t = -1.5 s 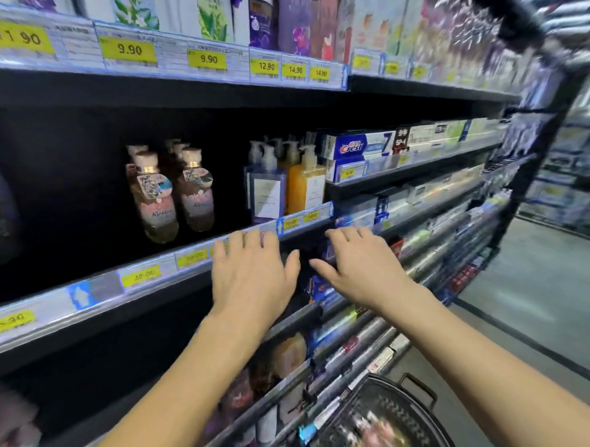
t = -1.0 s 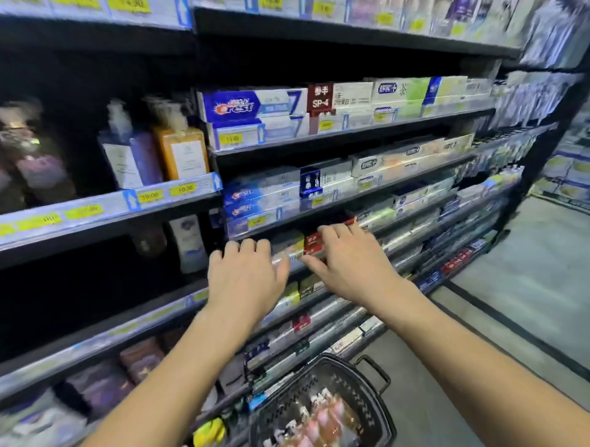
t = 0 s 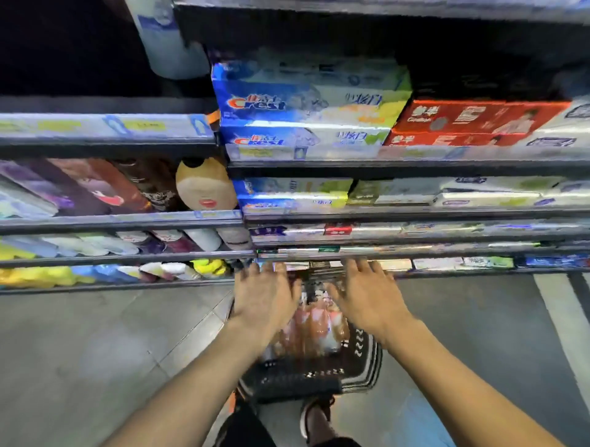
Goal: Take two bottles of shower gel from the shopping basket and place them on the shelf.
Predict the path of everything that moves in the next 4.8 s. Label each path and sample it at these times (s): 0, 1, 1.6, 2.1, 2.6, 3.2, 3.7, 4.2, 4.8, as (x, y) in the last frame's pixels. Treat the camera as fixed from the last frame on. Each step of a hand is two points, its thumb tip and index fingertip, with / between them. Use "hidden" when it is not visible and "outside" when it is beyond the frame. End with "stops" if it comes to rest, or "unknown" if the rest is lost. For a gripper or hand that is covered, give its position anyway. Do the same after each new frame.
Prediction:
pink Kustie shower gel pump bottle: hidden (258, 313) (257, 320) (258, 320) (260, 321) (261, 320) (276, 314) (276, 311) (213, 252)
yellow Kustie shower gel pump bottle: hidden (329, 305) (333, 312) (333, 313) (323, 312) (322, 314) (321, 314) (318, 304) (332, 232)
left hand: (297, 280)/(277, 268) (278, 321)/(260, 307) (259, 325)/(245, 318) (259, 323)/(244, 313) (259, 325)/(245, 316) (264, 322)/(245, 314) (282, 312)/(259, 305) (289, 323)/(273, 303) (270, 278)/(206, 216)
right hand: (326, 281)/(346, 265) (316, 325)/(330, 309) (340, 318)/(350, 306) (327, 320)/(347, 308) (316, 320)/(329, 303) (315, 320)/(326, 307) (313, 320)/(324, 306) (310, 320)/(317, 301) (293, 262)/(330, 202)

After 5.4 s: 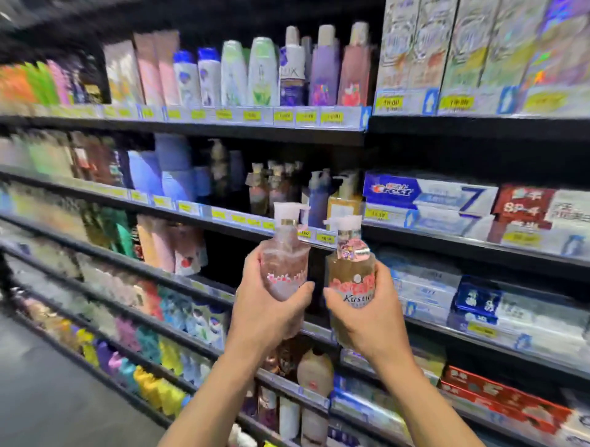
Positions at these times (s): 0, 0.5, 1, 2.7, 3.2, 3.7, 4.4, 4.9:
pink Kustie shower gel pump bottle: (285, 269) (180, 236) (99, 191) (197, 179) (228, 179) stops
yellow Kustie shower gel pump bottle: (350, 280) (258, 240) (172, 201) (217, 181) (216, 181) (219, 181) (221, 177) (238, 178)
left hand: (313, 286)/(279, 247) (206, 247)/(176, 216) (120, 202)/(101, 177) (202, 196)/(186, 189) (227, 192)/(228, 186) (225, 186)/(225, 179) (200, 206)/(194, 208) (201, 209)/(201, 209)
right hand: (324, 295)/(350, 264) (233, 254)/(259, 221) (154, 211)/(178, 187) (208, 193)/(229, 190) (214, 194)/(225, 189) (215, 193)/(231, 189) (226, 193)/(223, 196) (236, 188)/(250, 189)

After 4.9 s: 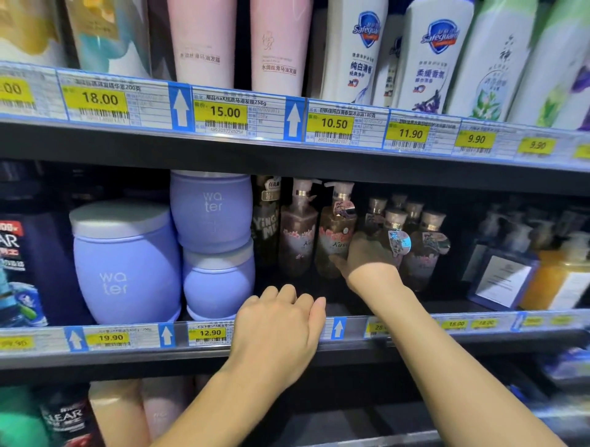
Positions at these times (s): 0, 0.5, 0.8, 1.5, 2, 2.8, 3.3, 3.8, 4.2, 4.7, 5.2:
left hand: (316, 320)/(304, 315) (318, 310)/(301, 316) (401, 333)/(369, 324) outside outside/(588, 446) outside outside outside outside outside outside
right hand: (335, 253)/(354, 249) (347, 274)/(381, 286) (431, 334)/(465, 304) outside outside outside outside outside outside outside outside

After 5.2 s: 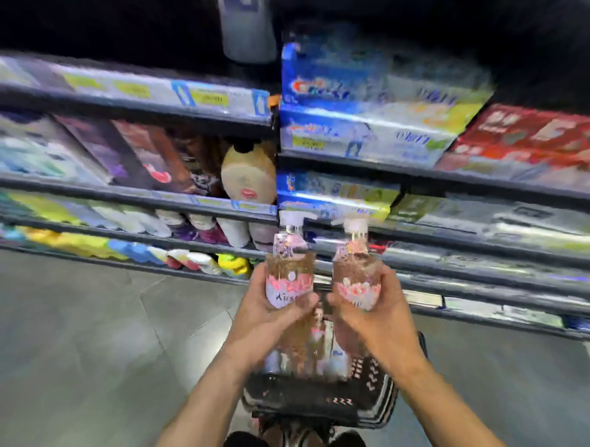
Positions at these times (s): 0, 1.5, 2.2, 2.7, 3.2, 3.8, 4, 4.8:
yellow Kustie shower gel pump bottle: (289, 279) hidden hidden hidden hidden outside hidden outside

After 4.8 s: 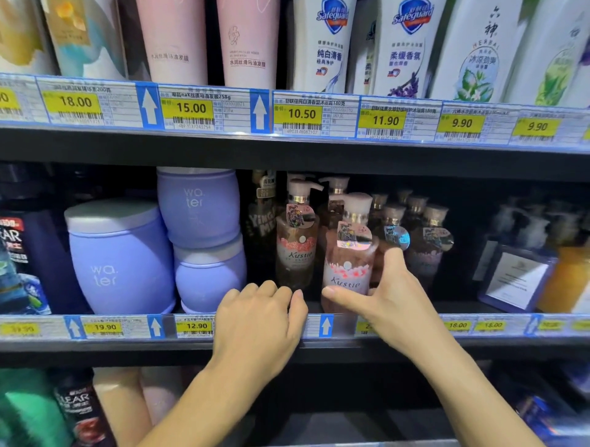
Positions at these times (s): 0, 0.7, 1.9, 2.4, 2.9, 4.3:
pink Kustie shower gel pump bottle: (350, 261) (339, 246) stops
left hand: (293, 295)/(279, 317) (294, 293)/(280, 318) outside/(528, 430) outside outside outside
right hand: (324, 293)/(366, 270) (339, 274)/(358, 283) outside outside outside outside

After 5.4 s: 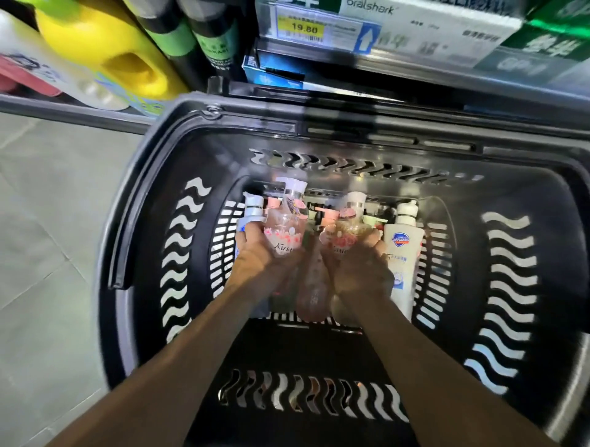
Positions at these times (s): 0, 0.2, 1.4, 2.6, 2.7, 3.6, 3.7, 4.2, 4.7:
right hand: (322, 242)/(373, 227) (328, 248)/(364, 243) unknown

